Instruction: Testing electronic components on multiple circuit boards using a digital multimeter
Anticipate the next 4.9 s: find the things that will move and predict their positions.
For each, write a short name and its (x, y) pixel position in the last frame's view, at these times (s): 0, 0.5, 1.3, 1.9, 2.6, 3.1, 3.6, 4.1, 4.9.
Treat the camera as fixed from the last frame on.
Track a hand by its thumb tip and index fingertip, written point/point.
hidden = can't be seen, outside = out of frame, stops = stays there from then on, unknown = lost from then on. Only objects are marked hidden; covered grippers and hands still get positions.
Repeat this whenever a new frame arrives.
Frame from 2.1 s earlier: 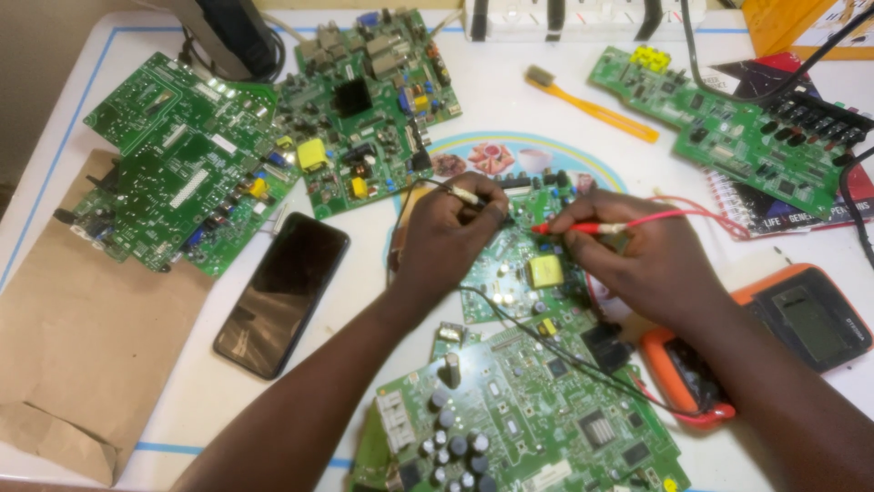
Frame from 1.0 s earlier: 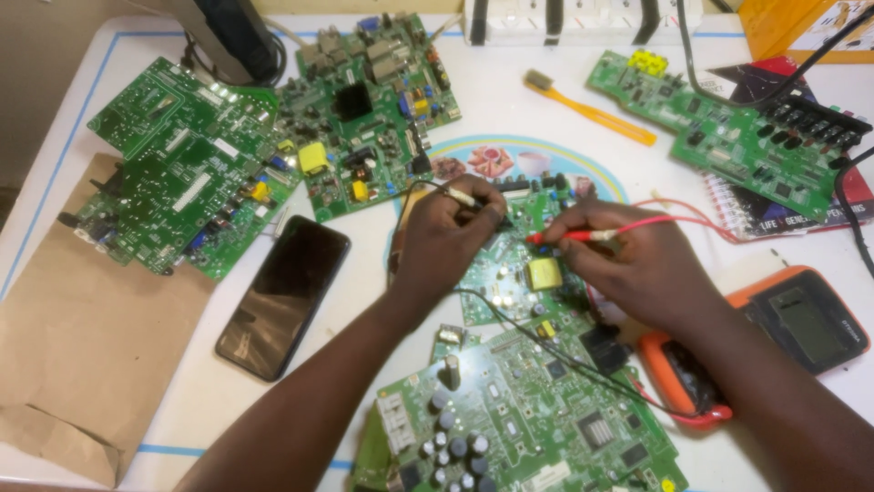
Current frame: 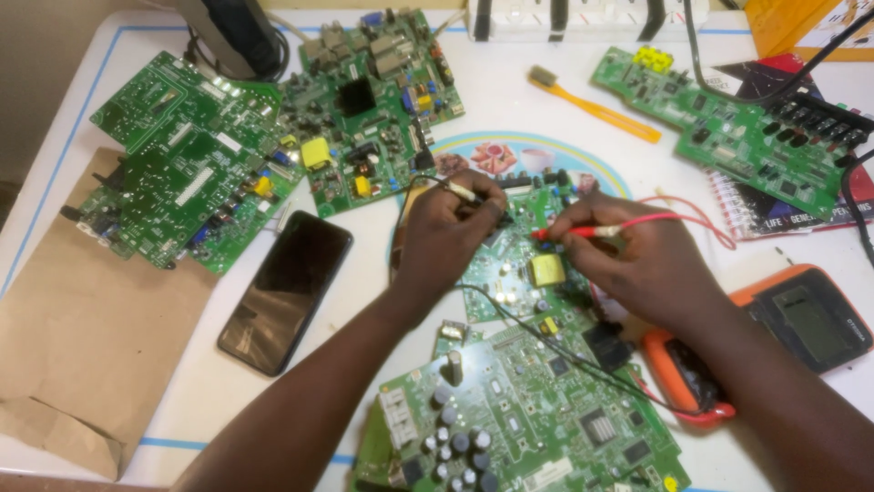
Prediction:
black multimeter probe: (472, 197) (472, 198) (465, 203) (481, 219) (485, 217) (487, 209) stops
left hand: (502, 203)/(506, 209) (501, 203)/(507, 210) (490, 212)/(499, 214) (511, 225)/(520, 227) (516, 221)/(525, 225) (515, 214)/(521, 222) stops

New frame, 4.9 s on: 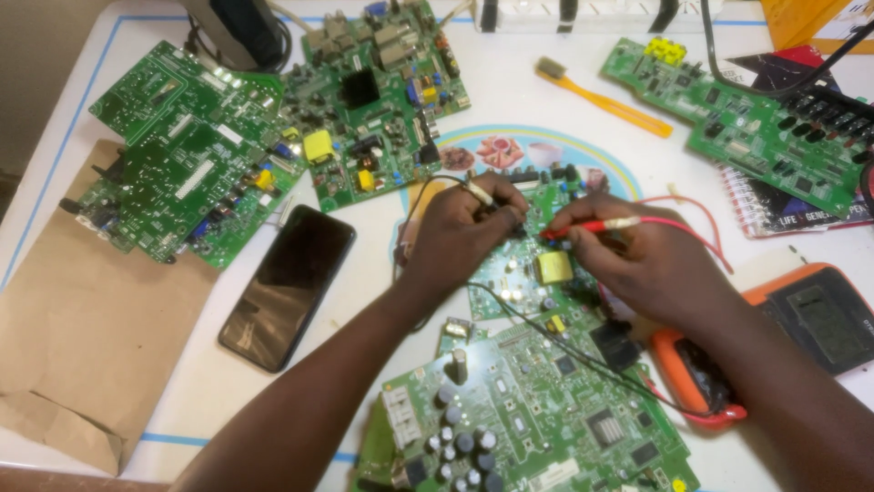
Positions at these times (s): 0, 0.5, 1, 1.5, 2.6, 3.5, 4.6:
small green circuit board with yellow transformer: (533, 247) (533, 247) (533, 247) (533, 247) (533, 247) (529, 277) (533, 218)
red multimeter probe: (591, 227) (591, 228) (592, 231) (592, 232) (589, 233) (589, 231) (655, 202)
black multimeter probe: (490, 201) (492, 206) (491, 205) (492, 204) (444, 175) (530, 219) (434, 164)
left hand: (521, 208)/(524, 218) (521, 211)/(526, 226) (520, 211)/(526, 219) (521, 209)/(530, 214) (468, 176)/(479, 175) (527, 229)/(537, 226) (449, 183)/(462, 164)
right hand: (577, 235)/(557, 232) (578, 237)/(555, 236) (575, 240)/(554, 241) (578, 242)/(556, 239) (573, 243)/(554, 237) (561, 264)/(549, 235) (597, 228)/(604, 211)

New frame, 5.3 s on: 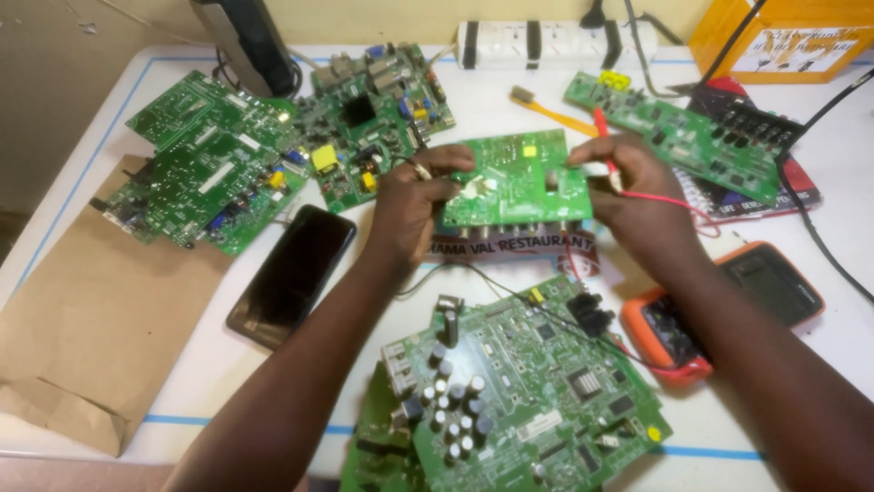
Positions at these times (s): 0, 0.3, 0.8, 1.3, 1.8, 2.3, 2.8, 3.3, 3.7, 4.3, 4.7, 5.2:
small green circuit board with yellow transformer: (513, 182) (505, 190) (523, 186) (500, 169) (490, 179) (491, 185) stops
red multimeter probe: (606, 148) (602, 182) (596, 187) (590, 192) (582, 180) (621, 150) (600, 179) (596, 178) (589, 178) (593, 175) (593, 178) (587, 178)
black multimeter probe: (421, 169) (414, 170) (396, 159) (392, 157) hidden hidden hidden hidden hidden hidden hidden hidden
left hand: (462, 196)/(471, 163) (454, 198)/(460, 172) (445, 167)/(453, 141) (424, 159)/(421, 103) (412, 149)/(409, 113) (412, 152)/(411, 114) (427, 153)/(428, 110) (431, 148)/(435, 109) (429, 148)/(433, 110) (426, 152)/(432, 113) (427, 152)/(433, 117) (431, 158)/(435, 120)
right hand: (565, 199)/(576, 165) (572, 208)/(567, 178) (593, 173)/(591, 162) (546, 219)/(551, 203) (558, 206)/(560, 190) (626, 143)/(597, 149) (578, 178)/(566, 178) (573, 181)/(565, 185) (572, 183)/(564, 190) (580, 177)/(569, 188) (574, 176)/(564, 187) (570, 177)/(555, 185)

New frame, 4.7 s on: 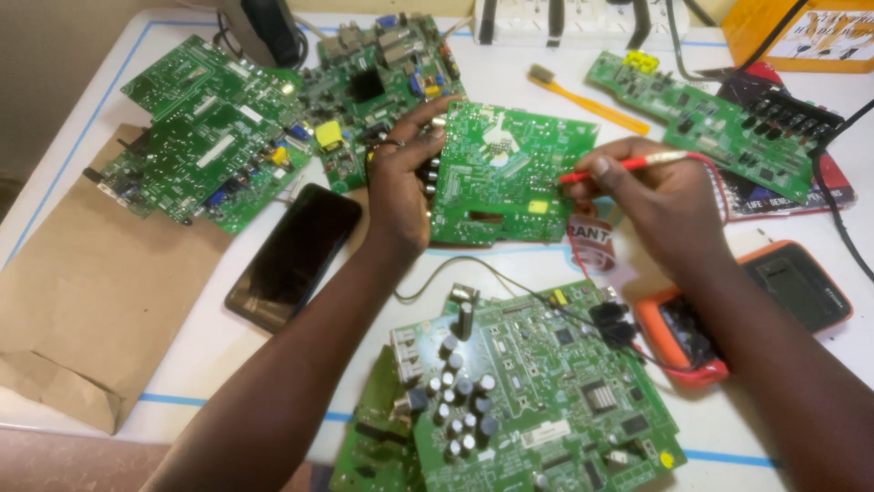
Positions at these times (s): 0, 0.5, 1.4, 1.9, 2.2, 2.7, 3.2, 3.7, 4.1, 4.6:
red multimeter probe: (619, 167) (612, 167) (600, 175) (587, 195) (588, 194) (595, 191) (594, 197) (593, 197) (598, 193) (602, 192)
right hand: (599, 164)/(586, 175) (595, 165)/(577, 173) (583, 169)/(571, 184) (561, 200)/(560, 199) (562, 197)/(558, 202) (566, 194)/(560, 201) (567, 199)/(564, 209) (568, 195)/(563, 206) (572, 190)/(569, 203) (575, 195)/(570, 202)

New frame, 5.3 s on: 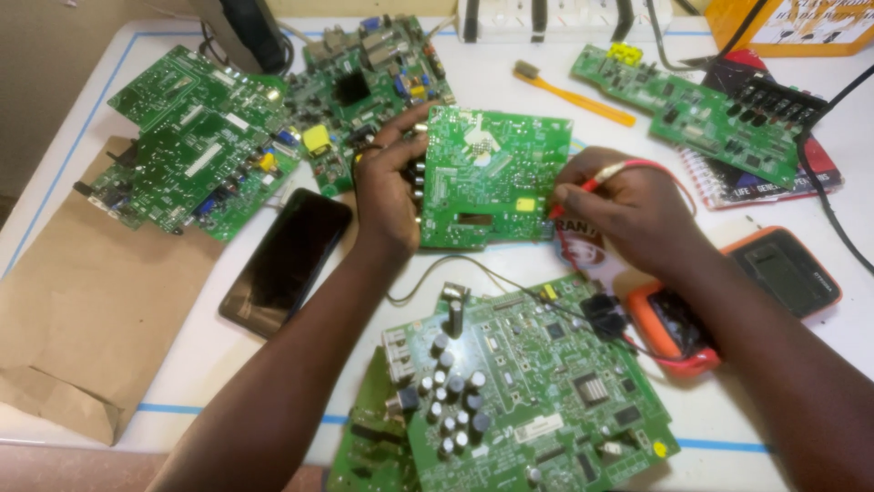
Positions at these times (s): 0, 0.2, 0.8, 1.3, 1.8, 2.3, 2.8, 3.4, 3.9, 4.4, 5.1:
small green circuit board with yellow transformer: (493, 178) (494, 181) (498, 180) (526, 158) (503, 197) stops
red multimeter probe: (587, 187) (614, 160) (603, 167) (635, 144) (607, 172) (595, 175) (593, 174) stops
left hand: (423, 139)/(425, 99) (424, 137)/(429, 97) (427, 136)/(435, 101) (476, 196)/(475, 174) (470, 148)/(490, 149) (460, 138)/(476, 130) (466, 144)/(466, 141) (467, 146)/(479, 144) (466, 147)/(469, 142) stops
right hand: (559, 191)/(560, 194) (598, 146)/(593, 157) (580, 191)/(573, 166) (602, 153)/(600, 141) (572, 167)/(561, 170) (560, 191)/(560, 188) (556, 192)/(558, 196) (554, 197)/(554, 201) (554, 194)/(553, 197) (551, 199)/(552, 204) (553, 192)/(554, 195)

